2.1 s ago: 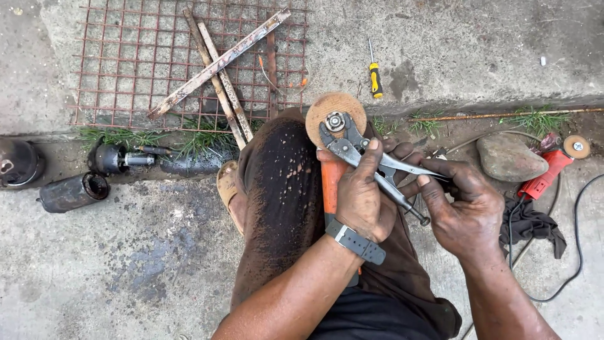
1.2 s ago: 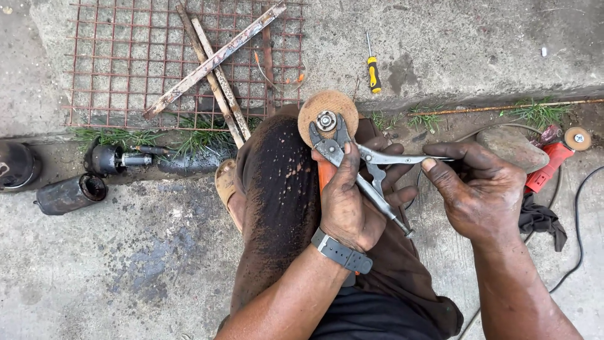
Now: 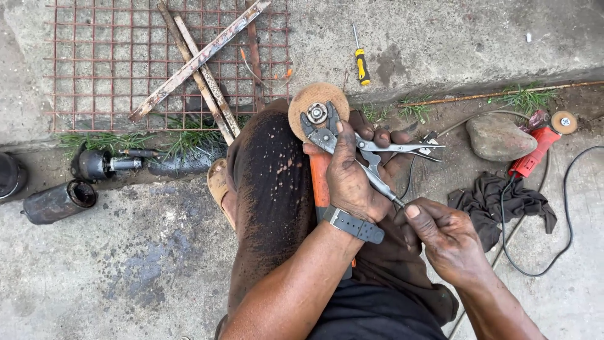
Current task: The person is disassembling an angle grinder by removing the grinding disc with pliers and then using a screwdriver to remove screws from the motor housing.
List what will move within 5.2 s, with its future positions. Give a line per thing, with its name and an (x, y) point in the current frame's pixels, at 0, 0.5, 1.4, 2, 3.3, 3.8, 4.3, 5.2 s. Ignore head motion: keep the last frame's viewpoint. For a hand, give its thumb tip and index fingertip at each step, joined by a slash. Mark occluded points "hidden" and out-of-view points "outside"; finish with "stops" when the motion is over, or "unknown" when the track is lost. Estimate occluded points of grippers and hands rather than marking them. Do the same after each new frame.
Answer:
left hand: (340, 122)/(367, 137) (344, 127)/(371, 134) (341, 122)/(367, 135) (344, 121)/(366, 138) (344, 122)/(369, 141) (350, 124)/(367, 148) (356, 126)/(375, 153) (357, 128)/(374, 155)
right hand: (409, 208)/(398, 225) (413, 204)/(402, 229) (404, 212)/(405, 220) (410, 220)/(474, 121) (399, 215)/(403, 204) (397, 230)/(430, 154) (393, 225)/(431, 174) (389, 224)/(414, 202)

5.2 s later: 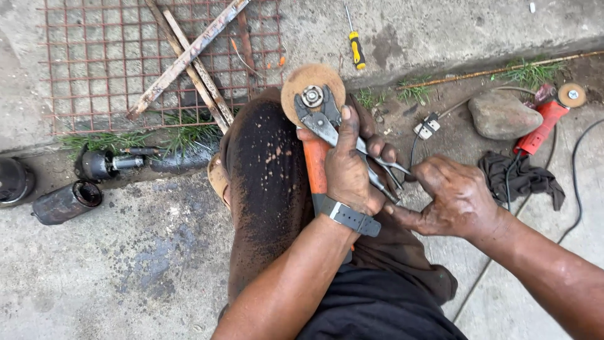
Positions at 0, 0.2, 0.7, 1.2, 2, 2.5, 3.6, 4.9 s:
orange and grey angle grinder: (317, 170) (323, 150) (359, 146) (377, 159) (337, 159) (288, 194) (323, 174) (306, 170)
metal locking pliers: (351, 144) (364, 124) (388, 122) (389, 128) (370, 43) (324, 106) (348, 132) (332, 146)
brown grinding disc: (312, 93) (315, 90) (382, 96) (393, 99) (363, 100) (332, 83) (332, 87) (312, 92)
left hand: (349, 109)/(367, 135) (355, 157)/(349, 149) (363, 147)/(336, 104) (385, 144)/(341, 93) (362, 141)/(327, 101) (262, 184)/(286, 172) (335, 126)/(300, 99) (344, 183)/(336, 166)
right hand: (386, 204)/(410, 181) (425, 174)/(430, 165) (410, 141)/(411, 114) (378, 146)/(384, 121) outside (258, 174)/(257, 147) (341, 171)/(352, 136) (353, 190)/(349, 161)

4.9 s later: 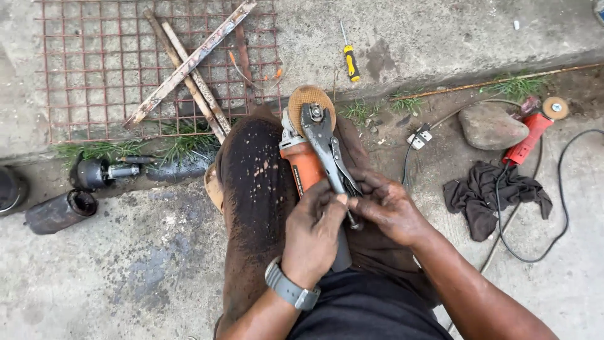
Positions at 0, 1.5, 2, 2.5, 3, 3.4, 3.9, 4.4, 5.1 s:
orange and grey angle grinder: (308, 175) (308, 175) (356, 183) (353, 181) (329, 188) (326, 189) (326, 189) (325, 188) (232, 91)
metal locking pliers: (330, 161) (289, 171) (217, 202) (184, 187) (210, 190) (215, 195) (360, 192) (351, 198) (409, 10)
brown grinding disc: (311, 110) (311, 110) (291, 119) (304, 113) (304, 118) (313, 117) (313, 117) (313, 120) outside
small metal lock nut: (315, 112) (315, 112) (293, 120) (300, 119) (307, 119) (315, 117) (315, 117) (314, 120) outside
left hand: (343, 198)/(335, 180) (314, 190)/(310, 203) (271, 249)/(271, 227) (217, 210)/(222, 214) (235, 210)/(240, 214) (245, 220)/(246, 215) (336, 238)/(332, 208) (344, 180)/(299, 163) (232, 64)/(225, 66)
right hand: (351, 204)/(346, 175) (393, 174)/(385, 148) (304, 121)/(308, 95) (329, 135)/(310, 137) (308, 116)/(314, 110) (323, 108)/(325, 109) (354, 205)/(343, 196) (351, 201)/(349, 199) (394, 18)/(403, 33)

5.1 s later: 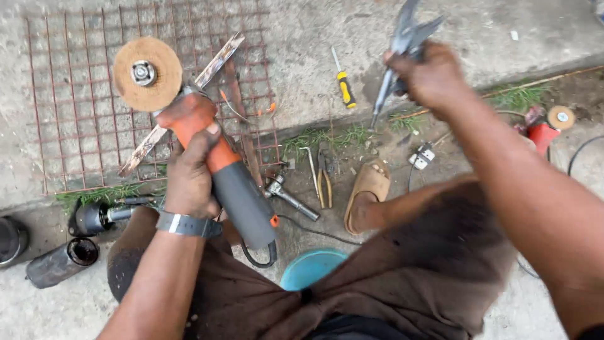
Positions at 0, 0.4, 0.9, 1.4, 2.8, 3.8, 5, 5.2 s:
orange and grey angle grinder: (221, 161) (238, 163) (267, 136) (280, 137) (278, 114) (280, 131) (241, 148) (253, 147)
metal locking pliers: (401, 52) (307, 92) (292, 76) stops
brown grinding disc: (147, 74) (225, 101) (283, 78) (303, 87) (304, 80) (304, 76) (283, 65) (278, 67)
small metal lock nut: (142, 73) (226, 99) hidden hidden hidden (322, 71) (282, 82) (279, 83)
left hand: (218, 136)/(212, 132) (251, 152)/(242, 154) (284, 140)/(255, 126) (291, 143)/(262, 127) (275, 115)/(256, 98) (300, 132)/(275, 117) (251, 136)/(247, 138) (263, 135)/(258, 137)
right hand: (385, 63)/(396, 76) (302, 98)/(315, 95) (282, 72)/(297, 80) (307, 84)/(314, 92) (318, 89)/(325, 69) (325, 83)/(328, 82) (303, 75)/(302, 73) (306, 72)/(311, 67)

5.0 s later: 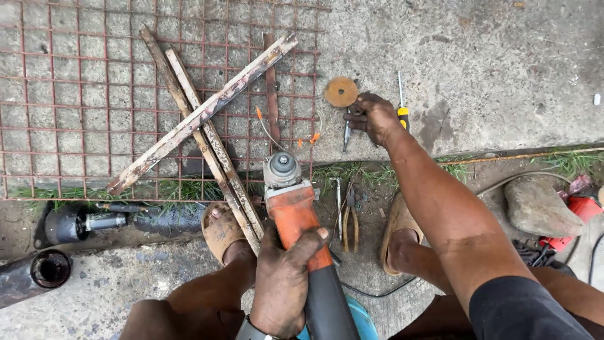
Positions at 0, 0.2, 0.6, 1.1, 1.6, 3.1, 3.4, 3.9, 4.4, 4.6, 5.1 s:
orange and grey angle grinder: (304, 241) (320, 245) (381, 255) (392, 192) (281, 191) (247, 187) (252, 186) (266, 181) (273, 179) (272, 173) (270, 179)
left hand: (322, 232)/(307, 218) (341, 235)/(325, 224) (404, 276)/(387, 222) (369, 222)/(348, 218) (270, 179)/(259, 151) (270, 181)/(237, 154) (261, 175)/(230, 151) (267, 167)/(244, 148) (270, 155)/(255, 145) (268, 150)/(269, 147) (270, 160)/(261, 161)
right hand: (360, 106)/(358, 101) (371, 110)/(374, 101) (420, 234)/(400, 178) (447, 188)/(463, 176) (384, 258)/(417, 199) (381, 236)/(380, 231) (379, 242)/(388, 231) (387, 251)/(392, 230) (386, 248)/(383, 232) (379, 244)/(384, 237) (372, 252)/(375, 245)

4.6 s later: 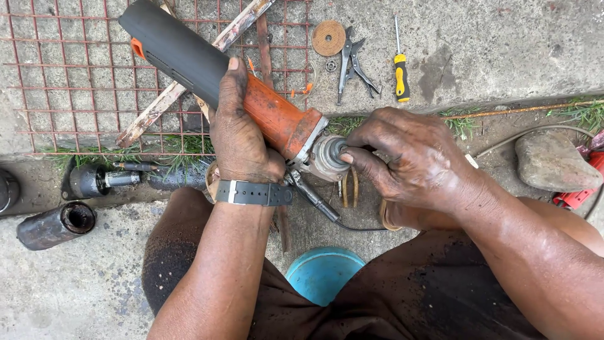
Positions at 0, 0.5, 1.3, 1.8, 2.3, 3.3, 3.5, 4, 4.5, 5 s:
orange and grey angle grinder: (245, 94) (242, 100) (248, 84) (232, 113) (261, 105) (398, 46) stops
yellow and black screwdriver handle: (401, 77) (401, 77) (401, 77) (405, 72) (465, 47) outside (600, 114) (538, 118) (372, 161) (399, 104)
metal screwdriver shaft: (396, 34) (396, 34) (396, 34) (400, 36) outside outside outside outside (217, 49) (358, 100)
left hand: (234, 64)/(242, 69) (236, 73)/(236, 86) (239, 103)/(268, 97) (234, 137)/(271, 139) (279, 122)/(290, 125) (416, 66)/(395, 67) (413, 67)/(387, 63) (439, 62)/(444, 58) (184, 20)/(221, 29) (331, 104)/(343, 92)
right hand: (344, 153)/(349, 148) (339, 163)/(341, 157) (325, 207)/(334, 125) (397, 78)/(417, 71) (459, 21)/outside outside/(591, 66) outside/(573, 72) (548, 64)/(523, 68) (361, 142)/(357, 135) (396, 104)/(387, 97)

